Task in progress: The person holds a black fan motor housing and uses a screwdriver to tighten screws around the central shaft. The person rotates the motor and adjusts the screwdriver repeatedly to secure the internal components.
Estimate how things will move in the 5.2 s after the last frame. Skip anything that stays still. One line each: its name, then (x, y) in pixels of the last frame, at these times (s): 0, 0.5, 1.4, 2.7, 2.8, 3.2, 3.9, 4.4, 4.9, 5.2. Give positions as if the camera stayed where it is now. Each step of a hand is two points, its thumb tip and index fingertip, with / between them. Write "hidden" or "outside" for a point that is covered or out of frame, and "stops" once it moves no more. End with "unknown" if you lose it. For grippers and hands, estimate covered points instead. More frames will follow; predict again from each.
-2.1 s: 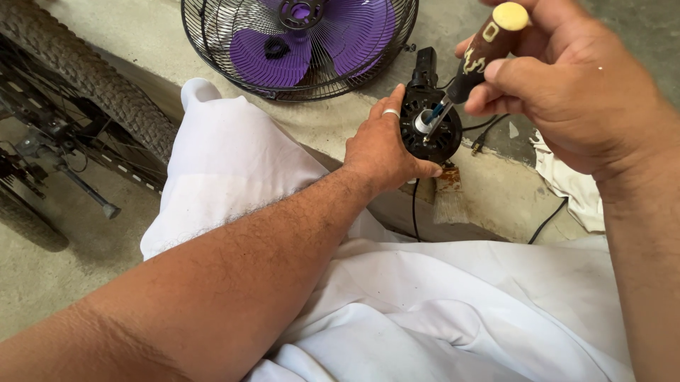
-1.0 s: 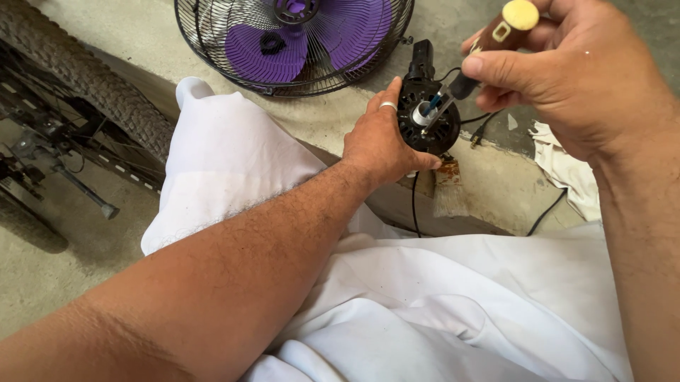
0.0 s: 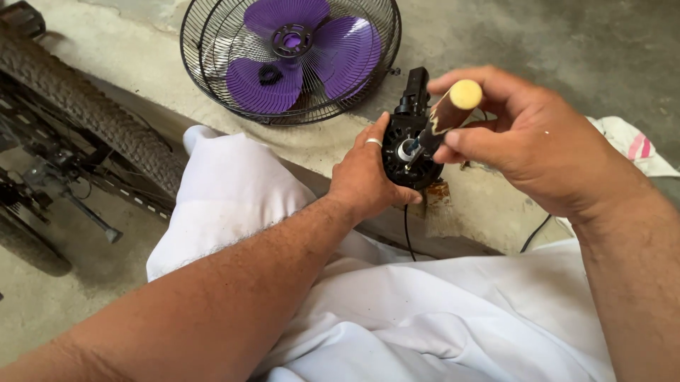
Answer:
screwdriver with brown handle and yellow cap: (439, 127) (446, 127) (453, 120) (445, 113) (445, 113) (442, 102) (436, 107) stops
left hand: (416, 207)/(378, 112) (414, 209)/(380, 114) (416, 206)/(378, 113) (414, 206)/(382, 113) (414, 204)/(381, 112) (436, 146)/(424, 117) (421, 151)/(405, 145) (417, 152)/(407, 142) (409, 154)/(405, 145) (408, 155)/(405, 146)
right hand: (447, 140)/(435, 95) (457, 140)/(448, 108) (454, 142)/(441, 111) (445, 116)/(461, 85) (437, 117)/(454, 87) (434, 108)/(449, 82) (429, 121)/(420, 85) (435, 129)/(441, 75) (452, 115)/(445, 80) (442, 117)/(434, 73)

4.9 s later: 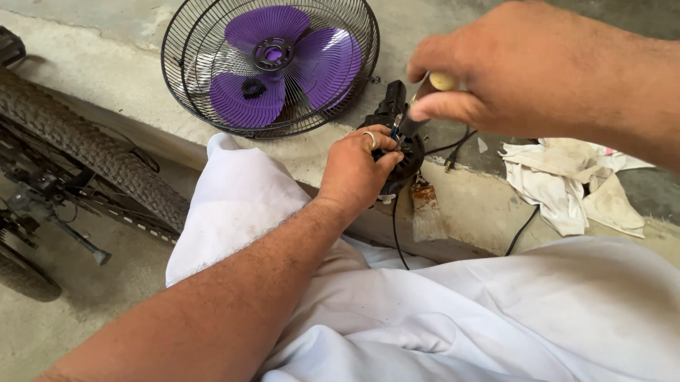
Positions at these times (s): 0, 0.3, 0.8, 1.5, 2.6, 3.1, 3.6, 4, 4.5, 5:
screwdriver with brown handle and yellow cap: (419, 111) (417, 109) (418, 111) (560, 95) (454, 155) (473, 158) (440, 158) (438, 157) (455, 157) (438, 158)
left hand: (399, 158)/(394, 148) (398, 159)/(394, 149) (396, 160)/(393, 149) (390, 155)/(386, 119) (387, 159)/(386, 140) (390, 165)/(386, 132) (393, 172)/(386, 135) stops
right hand: (438, 118)/(429, 84) (428, 121)/(417, 77) (429, 128)/(407, 97) (541, 61)/(537, 68) (433, 150)/(445, 150) (437, 134)/(440, 127) (409, 151)/(416, 145) (410, 155)/(411, 145) (422, 156)/(423, 143) (412, 155)/(411, 147)

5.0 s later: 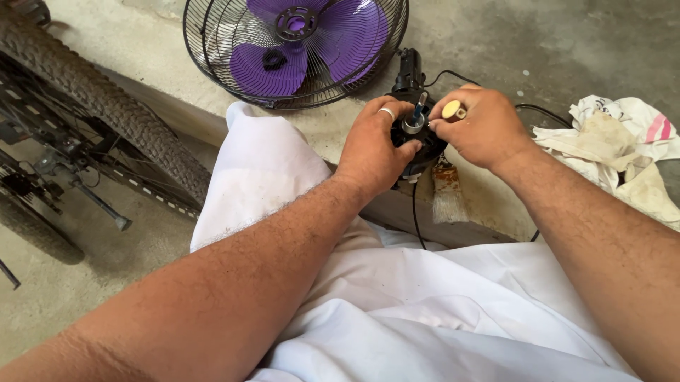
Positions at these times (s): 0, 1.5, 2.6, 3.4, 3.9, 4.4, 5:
screwdriver with brown handle and yellow cap: (462, 131) (494, 120) (473, 57) (467, 59) (460, 52) stops
left hand: (416, 147)/(409, 109) (415, 147)/(408, 108) (425, 132)/(426, 115) (439, 126)/(430, 104) (442, 116)/(433, 106) stops
right hand: (435, 127)/(434, 119) (455, 99)/(455, 87) (476, 14)/(478, 21) (457, 34)/(470, 21) (480, 19)/(491, 30) (473, 41)/(497, 26) (464, 46)/(485, 7)

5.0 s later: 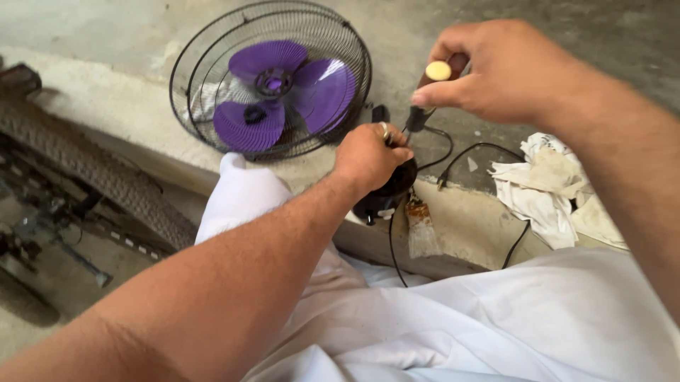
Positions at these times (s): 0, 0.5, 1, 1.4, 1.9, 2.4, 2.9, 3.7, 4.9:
screwdriver with brown handle and yellow cap: (424, 106) (421, 105) (421, 108) (418, 106) (415, 108) (408, 110) (422, 107) (425, 105) (431, 105)
right hand: (422, 104)/(436, 75) (421, 113)/(409, 72) (416, 105)/(422, 85) (433, 103)/(418, 58) (420, 108)/(406, 69) (416, 113)/(398, 64) (422, 105)/(425, 71) (420, 111)/(410, 67) (427, 115)/(421, 64)

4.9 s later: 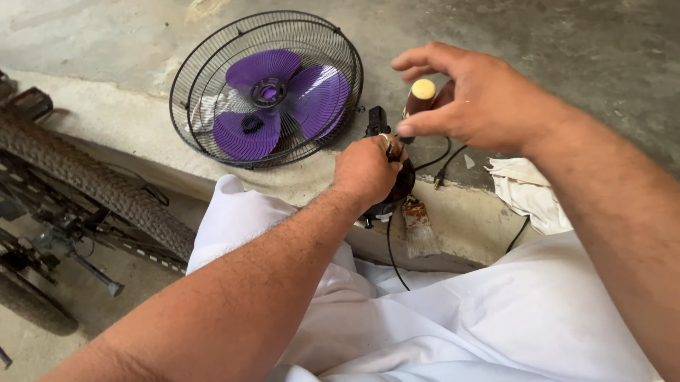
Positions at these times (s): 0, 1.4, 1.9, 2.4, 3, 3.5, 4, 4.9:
black fan motor housing: (391, 180) (383, 175) (378, 178) (369, 178) (384, 177) (399, 183) (400, 182) (381, 181)
screwdriver with brown handle and yellow cap: (413, 117) (491, 63) (493, 210) (476, 224) (481, 204) (440, 184) (449, 182) (407, 189)
worn paintbrush with rusty ferrule: (414, 212) (414, 212) (414, 212) (451, 191) (475, 195) (495, 198) stops
left hand: (399, 167)/(400, 161) (385, 172)/(380, 154) (364, 161)/(356, 151) (357, 166)/(349, 155) (386, 181)/(379, 157) (392, 188)/(382, 168) (388, 188)/(377, 163) (369, 183)/(361, 161)
right hand: (409, 127)/(401, 77) (524, 19)/(515, 38) (457, 182)/(462, 184) (441, 204)/(458, 195) (455, 176)/(459, 171) (419, 175)/(425, 172) (429, 166)/(430, 166) (380, 173)/(381, 168)

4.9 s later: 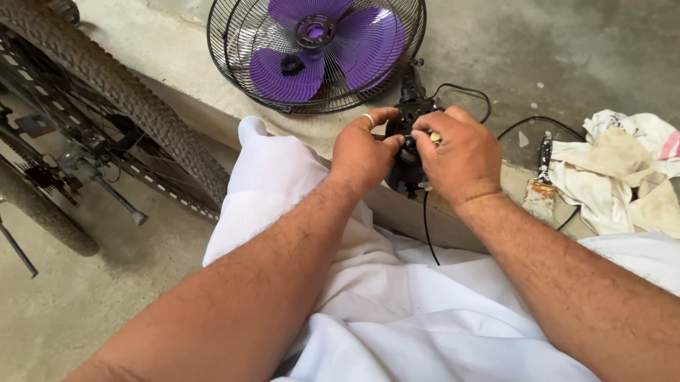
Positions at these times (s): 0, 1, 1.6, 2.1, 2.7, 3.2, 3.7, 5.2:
black fan motor housing: (412, 143) (416, 137) (419, 142) (441, 151) (452, 150) stops
screwdriver with brown handle and yellow cap: (443, 156) (461, 165) (473, 181) (504, 194) (510, 213) (507, 211) (504, 210) (514, 218)
left hand: (400, 144)/(394, 118) (428, 179)/(387, 100) (398, 122)/(400, 119) (425, 167)/(394, 164) (452, 191)/(410, 127) (440, 176)/(412, 130) stops
right hand: (415, 134)/(418, 128) (427, 148)/(429, 136) (437, 156)/(437, 145) (464, 156)/(466, 149) (477, 166)/(479, 159) (467, 168)/(470, 160) (459, 165)/(469, 160) (467, 165)/(471, 161)

